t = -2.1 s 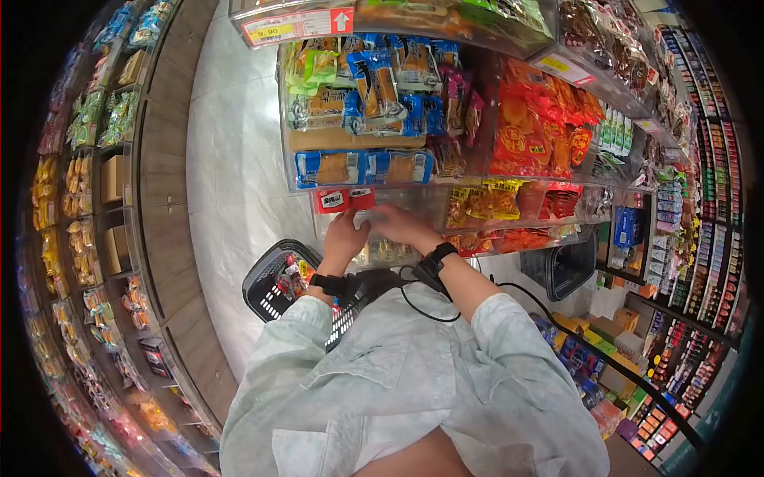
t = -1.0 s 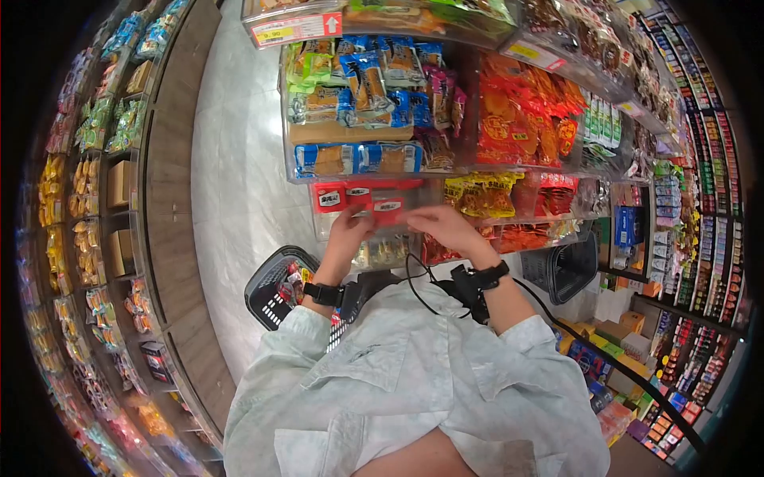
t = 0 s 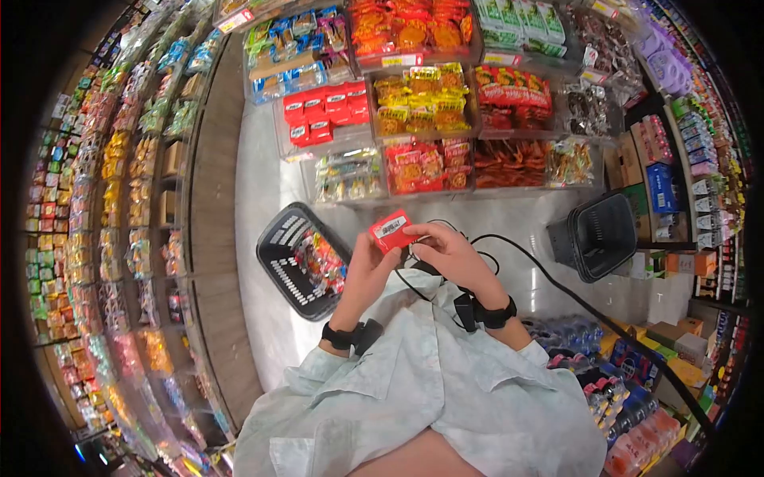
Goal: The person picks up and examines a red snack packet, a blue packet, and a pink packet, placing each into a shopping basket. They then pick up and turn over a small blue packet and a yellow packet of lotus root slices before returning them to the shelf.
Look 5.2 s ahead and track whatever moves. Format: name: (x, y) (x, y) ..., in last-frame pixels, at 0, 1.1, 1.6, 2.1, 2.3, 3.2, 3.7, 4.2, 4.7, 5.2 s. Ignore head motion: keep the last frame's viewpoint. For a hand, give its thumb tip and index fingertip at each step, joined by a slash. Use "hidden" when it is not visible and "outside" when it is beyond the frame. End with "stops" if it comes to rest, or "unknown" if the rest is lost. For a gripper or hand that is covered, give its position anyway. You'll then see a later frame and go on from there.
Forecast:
red snack packet with white label: (392, 230) (320, 305) (241, 325) hidden hidden hidden hidden hidden hidden hidden
left hand: (397, 250)/(389, 238) (327, 325)/(319, 315) (243, 336)/(243, 327) (265, 336)/(267, 331) (271, 321)/(272, 315) (379, 262)/(376, 252) (356, 138)/(357, 134) (330, 141)/(329, 126) (326, 134)/(327, 130) (318, 120)/(325, 119)
right hand: (416, 247)/(407, 233) (327, 308)/(325, 297) (255, 328)/(253, 311) (263, 335)/(262, 326) (280, 326)/(279, 316) (381, 255)/(377, 248) (368, 170)/(371, 164) (361, 160)/(366, 155) (353, 149)/(358, 145) (389, 152)/(389, 144)

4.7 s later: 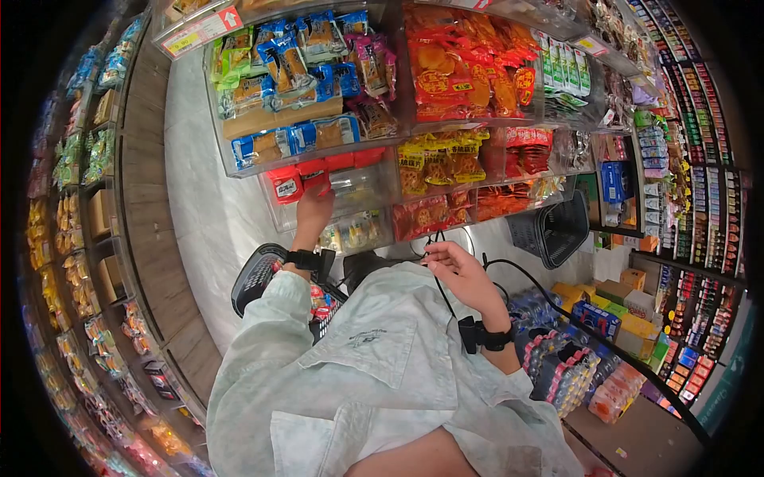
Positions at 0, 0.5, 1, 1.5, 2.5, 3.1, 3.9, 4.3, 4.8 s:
red snack packet with white label: (315, 184) (320, 184) (515, 270) (500, 314) (366, 438) (317, 402) hidden hidden hidden
left hand: (330, 193)/(325, 183) (326, 183)/(329, 176) (521, 292)/(518, 287) (499, 329)/(497, 327) (379, 446)/(365, 445) (327, 419)/(308, 415) (366, 421)/(362, 414) (377, 418)/(373, 412) (436, 361)/(431, 354)
right hand: (431, 265)/(427, 251) (479, 273)/(471, 257) (530, 283)/(523, 262) (515, 317)/(508, 303) (376, 439)/(362, 433) (331, 405)/(313, 391) (362, 418)/(352, 410) (390, 408)/(383, 401) (447, 355)/(439, 349)

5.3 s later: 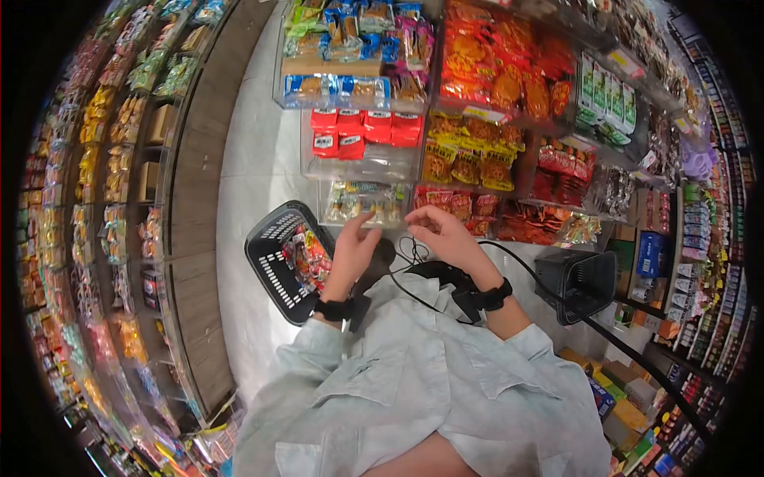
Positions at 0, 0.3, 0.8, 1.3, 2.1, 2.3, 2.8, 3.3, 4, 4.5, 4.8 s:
red snack packet with white label: (351, 145) (351, 145) (352, 155) (362, 144) (394, 343) (388, 358) (327, 420) (306, 415) hidden hidden hidden
left hand: (376, 231)/(371, 214) (341, 146)/(346, 143) (341, 142)/(348, 141) (334, 154)/(349, 154) (406, 358)/(395, 358) (397, 376)/(387, 374) (327, 432)/(322, 428) (308, 426)/(305, 421) (315, 374)/(311, 362) (317, 387)/(318, 379) (328, 393)/(328, 389)
right hand: (412, 230)/(408, 222) (369, 157)/(370, 155) (361, 152)/(359, 154) (378, 147)/(374, 153) (417, 344)/(410, 337) (405, 362)/(399, 355) (331, 433)/(324, 425) (312, 431)/(301, 419) (306, 377)/(297, 366) (313, 388)/(300, 380) (327, 394)/(316, 384)

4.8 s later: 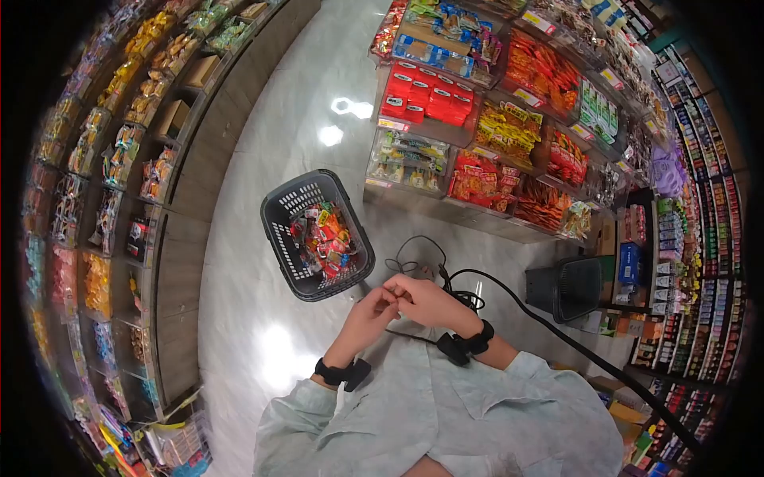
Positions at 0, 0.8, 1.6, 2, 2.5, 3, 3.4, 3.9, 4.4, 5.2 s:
blue packet with brown snack: (450, 61) (450, 61) (450, 61) (450, 61) (450, 61) (451, 54) (464, 68) (493, 132) (499, 232) (435, 301)
left hand: (397, 308)/(395, 304) (519, 273)/(516, 260) (530, 226)/(527, 216) (471, 120)/(471, 108) (445, 57)/(446, 43) (446, 57)/(447, 46) (448, 60)/(443, 42) (484, 124)/(474, 103) (511, 233)/(495, 207) (436, 319)/(423, 296)
right hand: (402, 301)/(389, 289) (523, 266)/(512, 252) (536, 221)/(527, 207) (496, 116)/(494, 107) (469, 61)/(475, 53) (458, 55)/(466, 45) (481, 60)/(483, 48) (519, 129)/(521, 104) (524, 237)/(518, 223) (455, 316)/(457, 308)

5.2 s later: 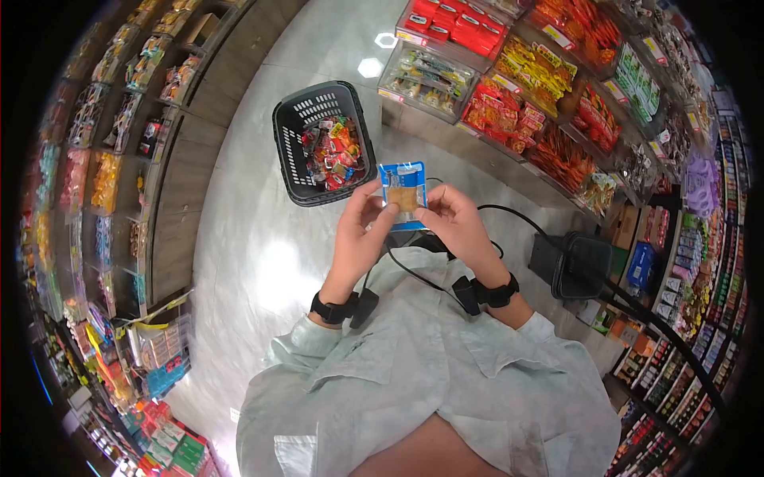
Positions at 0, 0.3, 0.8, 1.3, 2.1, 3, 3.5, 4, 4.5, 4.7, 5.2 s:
blue packet with brown snack: (403, 197) (434, 207) (482, 228) (435, 216) hidden hidden hidden hidden hidden hidden hidden
left hand: (394, 209)/(385, 181) (431, 231)/(416, 196) (480, 254)/(473, 225) (446, 237)/(442, 216) (302, 156)/(305, 150) (498, 114)/(494, 108) (513, 72)/(511, 70) outside outside outside outside
right hand: (418, 212)/(422, 204) (457, 226)/(459, 214) (504, 240)/(502, 230) (460, 222)/(457, 214) (339, 165)/(336, 158) (511, 113)/(502, 106) (543, 96)/(538, 91) (531, 50)/(529, 49) (527, 46)/(525, 46) (523, 43)/(521, 43) (555, 79)/(551, 74)

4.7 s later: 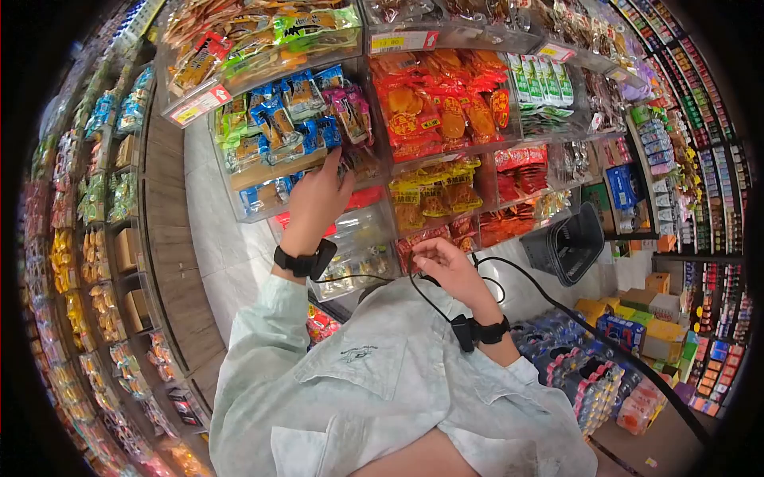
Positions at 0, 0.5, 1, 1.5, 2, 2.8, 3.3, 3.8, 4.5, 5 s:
blue packet with brown snack: (304, 176) (357, 189) (459, 318) (453, 342) (394, 398) (386, 435) (421, 439) (395, 435) hidden hidden
left hand: (348, 175)/(337, 166) (390, 210)/(380, 209) (494, 340)/(488, 344) (475, 367)/(471, 372) (401, 421)/(391, 422) (387, 459)/(383, 458) (439, 457)/(434, 458) (412, 456)/(408, 455) (348, 449)/(347, 444) (421, 406)/(413, 396)
right hand: (419, 260)/(416, 250) (475, 284)/(467, 273) (499, 337)/(482, 323) (483, 354)/(465, 349) (410, 420)/(398, 414) (397, 456)/(392, 448) (443, 450)/(439, 446) (416, 448)/(407, 439) (358, 455)/(351, 447) (422, 403)/(416, 400)

